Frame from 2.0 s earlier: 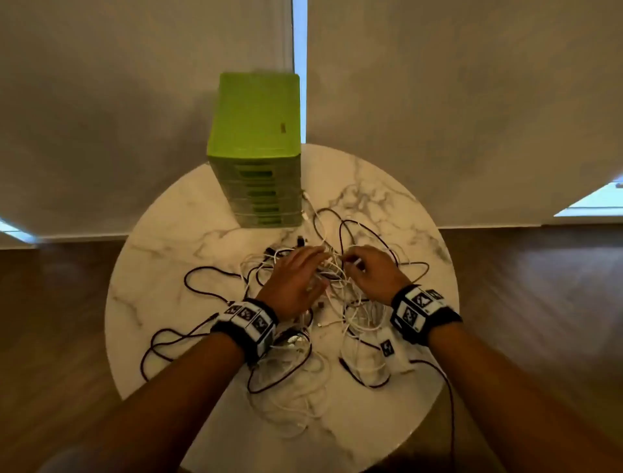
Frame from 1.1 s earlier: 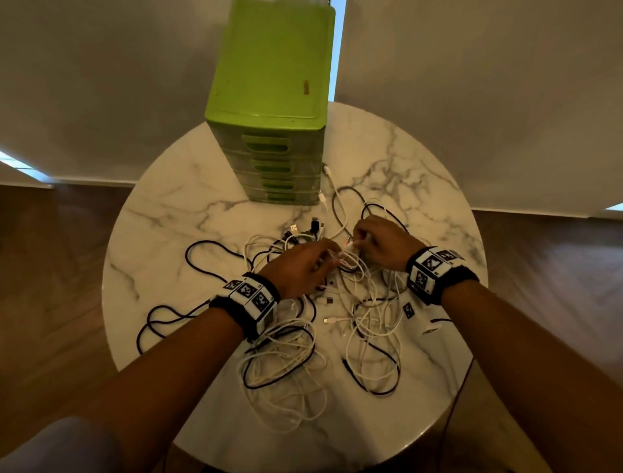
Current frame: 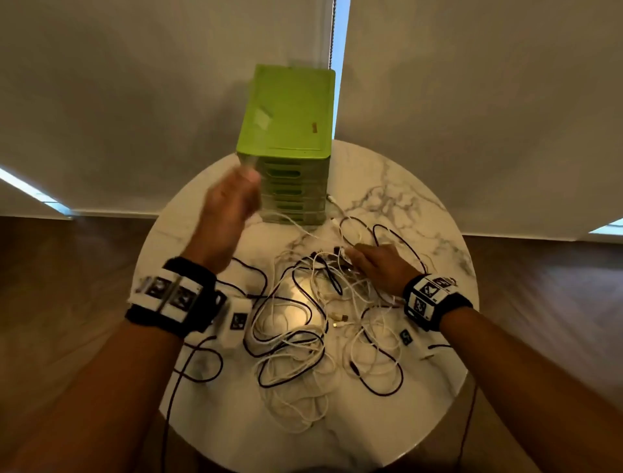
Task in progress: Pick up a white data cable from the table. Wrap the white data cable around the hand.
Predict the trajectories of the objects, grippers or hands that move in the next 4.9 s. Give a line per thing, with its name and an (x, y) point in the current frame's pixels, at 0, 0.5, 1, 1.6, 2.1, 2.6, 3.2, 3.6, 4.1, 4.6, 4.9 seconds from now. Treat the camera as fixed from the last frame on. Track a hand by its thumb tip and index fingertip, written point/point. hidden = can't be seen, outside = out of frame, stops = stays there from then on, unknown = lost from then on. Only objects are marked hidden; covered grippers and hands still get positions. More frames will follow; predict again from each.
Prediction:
white data cable: (292, 221) (299, 246) (310, 240) (297, 254) (256, 262) (392, 306) (394, 361) (374, 339) (353, 298) (347, 313) (341, 305)
dark grey data cable: hidden hidden hidden hidden hidden hidden hidden hidden hidden (368, 272) (353, 278)
left hand: (252, 169)/(257, 193) (283, 209)/(297, 218) (288, 246)/(300, 270) (282, 226)/(298, 240) (238, 204)/(254, 218) (407, 245)/(415, 263) (388, 288)/(394, 309) (386, 294)/(393, 314) (350, 211)/(364, 190) (330, 229)/(337, 253) (326, 244)/(333, 266)
right hand: (349, 251)/(358, 268) (312, 271)/(314, 290) (330, 239)/(335, 257) (316, 272)/(327, 282) (356, 273)/(354, 273) (397, 350)/(392, 347) (443, 417)/(446, 398) (363, 367)/(366, 351) (414, 375)/(408, 380) (389, 285)/(381, 283) (371, 298)/(365, 290)

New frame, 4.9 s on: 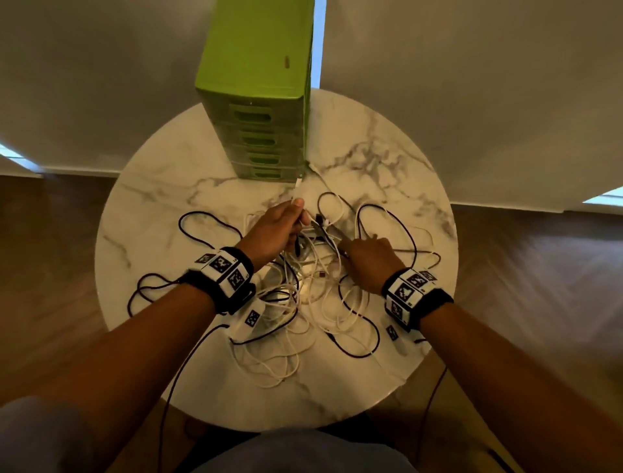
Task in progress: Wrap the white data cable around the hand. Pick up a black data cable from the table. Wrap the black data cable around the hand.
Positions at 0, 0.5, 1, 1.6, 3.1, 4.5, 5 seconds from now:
white data cable: (313, 263) (304, 269) (297, 277) (300, 282) (247, 210) (213, 239) (250, 287)
dark grey data cable: (329, 237) (320, 234) (327, 234) (304, 200) (266, 208) (265, 200) (300, 220)
left hand: (299, 198)/(306, 223) (299, 206)/(305, 232) (291, 218)/(300, 243) (295, 199)/(316, 193) (233, 159)/(262, 180) (142, 91)/(158, 120) (256, 172)/(272, 192)
right hand: (346, 258)/(342, 250) (328, 229)/(327, 231) (332, 230)/(336, 231) (306, 214)/(315, 214) (271, 228)/(278, 256) (325, 229)/(329, 249) (332, 225)/(326, 229)

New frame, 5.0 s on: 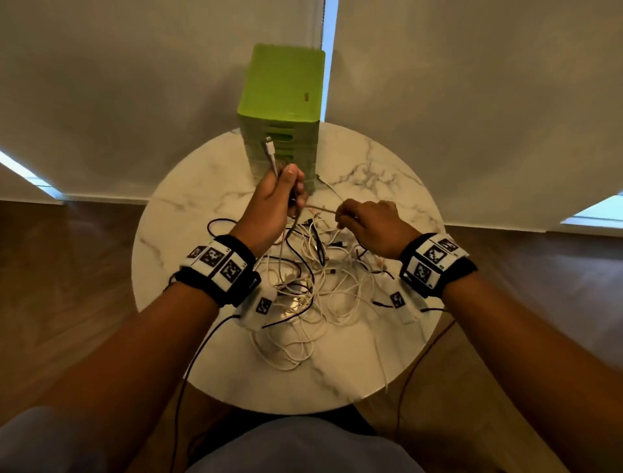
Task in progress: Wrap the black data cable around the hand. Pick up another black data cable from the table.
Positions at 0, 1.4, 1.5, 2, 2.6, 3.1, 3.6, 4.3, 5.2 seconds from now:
white data cable: (282, 256) (368, 317) (365, 314) (367, 320) (355, 281) (302, 297) (301, 283) (306, 277) (308, 281)
dark grey data cable: (319, 208) (406, 268) (393, 268) (420, 293) (367, 289) (316, 315) (328, 312) (332, 306) (331, 304)
black data cable: (370, 273) (370, 273) (370, 273) (370, 273) (370, 273) (370, 273) (370, 273) (350, 244) (297, 216)
left hand: (289, 167)/(301, 180) (384, 232)/(378, 250) (378, 227)/(374, 248) (372, 218)/(371, 244) (317, 199)/(309, 214) (300, 222)/(298, 232) (300, 211)/(299, 217) (314, 214)/(313, 225) (294, 198)/(319, 205)
right hand: (344, 213)/(338, 219) (386, 317)/(395, 276) (375, 303)/(378, 287) (462, 338)/(464, 337) (375, 313)/(390, 327) (326, 335)/(333, 334) (351, 227)/(353, 231) (350, 249)/(361, 255) (312, 216)/(313, 213)

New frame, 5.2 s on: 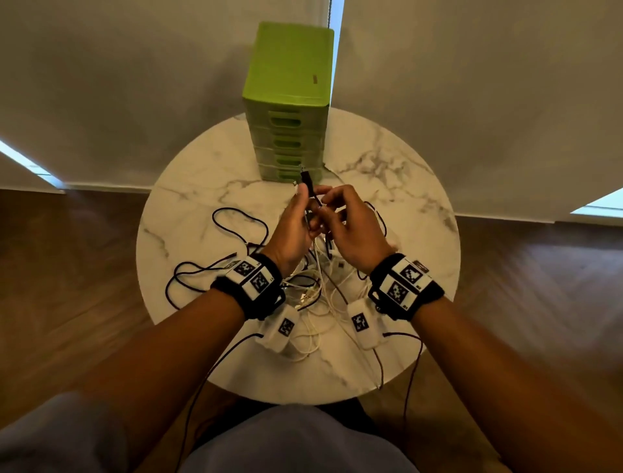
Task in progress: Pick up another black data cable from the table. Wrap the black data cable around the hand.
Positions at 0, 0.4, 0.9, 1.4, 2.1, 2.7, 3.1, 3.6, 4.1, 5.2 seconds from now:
white data cable: (319, 273) (305, 258) (243, 233) (323, 289) (321, 297) (253, 260) (315, 299) (364, 339) (374, 351) (360, 336)
dark grey data cable: (343, 297) (338, 300) (320, 300) (332, 279) (324, 321) (294, 297) (318, 338) (335, 364) (368, 389) (339, 360)
black data cable: hidden (286, 210) hidden (252, 165) hidden hidden hidden (438, 384) (503, 430) (504, 448)
left hand: (305, 188)/(331, 195) (279, 171)/(293, 185) (247, 130)/(241, 157) (260, 132)/(267, 152) (290, 163)/(315, 185) (191, 86)/(209, 115) (319, 183)/(325, 209) (394, 190)/(401, 221) (423, 267)/(430, 289) (392, 224)/(396, 252)
right hand: (324, 207)/(326, 203) (317, 234)/(326, 242) (344, 183)/(350, 207) (300, 229)/(323, 257) (299, 209)/(305, 226) (348, 214)/(358, 235) (328, 207)/(317, 203) (458, 293)/(444, 295) (405, 342)/(408, 312) (415, 294)/(412, 308)

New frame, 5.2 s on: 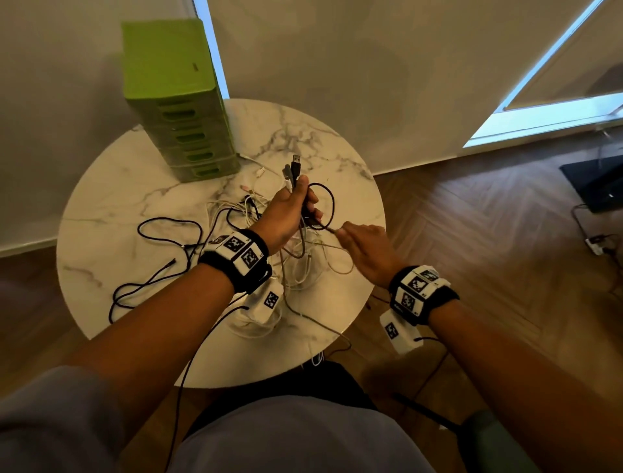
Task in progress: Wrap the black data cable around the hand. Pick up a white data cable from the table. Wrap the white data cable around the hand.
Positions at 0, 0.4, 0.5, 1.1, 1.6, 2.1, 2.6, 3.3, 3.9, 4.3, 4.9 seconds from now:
white data cable: (306, 283) (298, 287) (299, 288) (312, 247) (287, 201) (291, 256) (301, 280) (297, 275) (284, 269) (270, 273) (247, 263)
dark grey data cable: (294, 310) (294, 306) (298, 307) (288, 323) (296, 206) (294, 259) (297, 290) (295, 289) (290, 289) (280, 290) (255, 281)
black data cable: (323, 224) (346, 238) (354, 253) (312, 233) (289, 193) (295, 262) (321, 273) (313, 268) (307, 272) (288, 268) (262, 268)
white cable with pink plugs: (339, 258) (339, 258) (339, 258) (339, 258) (339, 258) (339, 258) (339, 258) (331, 241) (306, 158) (249, 194) (224, 212)
left hand: (302, 177)/(313, 200) (313, 158)/(308, 181) (325, 163)/(319, 184) (276, 133)/(271, 169) (204, 103)/(202, 120) (284, 174)/(266, 177) (302, 191)/(290, 194) (291, 197)/(285, 198) (263, 185)/(262, 196) (237, 174)/(249, 178) (145, 150)/(172, 174)
right hand: (339, 230)/(343, 245) (383, 262)/(380, 233) (367, 240)/(365, 203) (299, 247)/(320, 261) (326, 233)/(324, 235) (308, 281)/(324, 300) (346, 234)/(347, 228) (315, 211)/(317, 213) (295, 130)/(293, 122) (259, 206)/(261, 217) (260, 231)/(270, 249)

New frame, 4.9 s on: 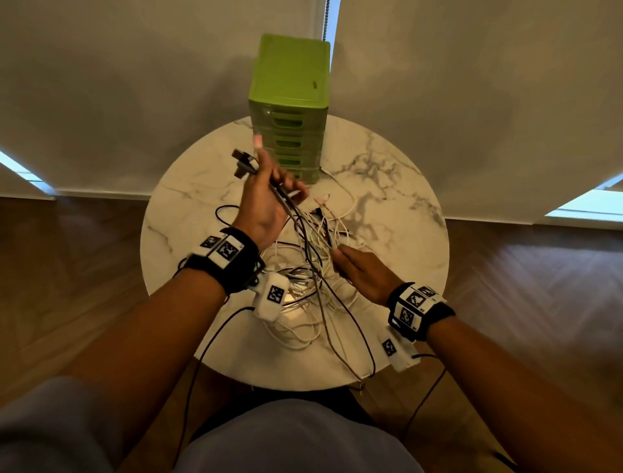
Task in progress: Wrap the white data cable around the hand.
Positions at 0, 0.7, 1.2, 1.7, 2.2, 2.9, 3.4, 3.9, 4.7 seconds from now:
white data cable: (316, 278) (291, 305) (247, 244) (279, 337) (280, 253) (330, 329) (341, 336) (330, 331) (375, 227)
dark grey data cable: (319, 297) (255, 349) (247, 286) (255, 329) (216, 312) (267, 325) (265, 338) (261, 329) (380, 230)
black data cable: (329, 288) (310, 309) (270, 266) (310, 312) (295, 279) (356, 314) (365, 321) (351, 308) (368, 226)
white cable with pink plugs: (313, 226) (311, 216) (299, 196) (315, 192) (286, 184) (428, 189) (393, 287) (410, 279) (377, 227)
left hand: (262, 151)/(278, 178) (312, 183)/(335, 204) (217, 82)/(230, 113) (303, 167)/(323, 173) (252, 101)/(264, 127) (384, 159)/(389, 184) (382, 213)/(381, 237) (365, 184)/(358, 211) (307, 123)/(312, 147)
right hand: (333, 250)/(336, 270) (311, 229)/(309, 241) (347, 240)/(351, 256) (318, 209)/(320, 230) (347, 236)/(343, 237) (440, 236)/(435, 247) (379, 311)/(387, 270) (409, 304)/(416, 285) (390, 257)/(407, 269)

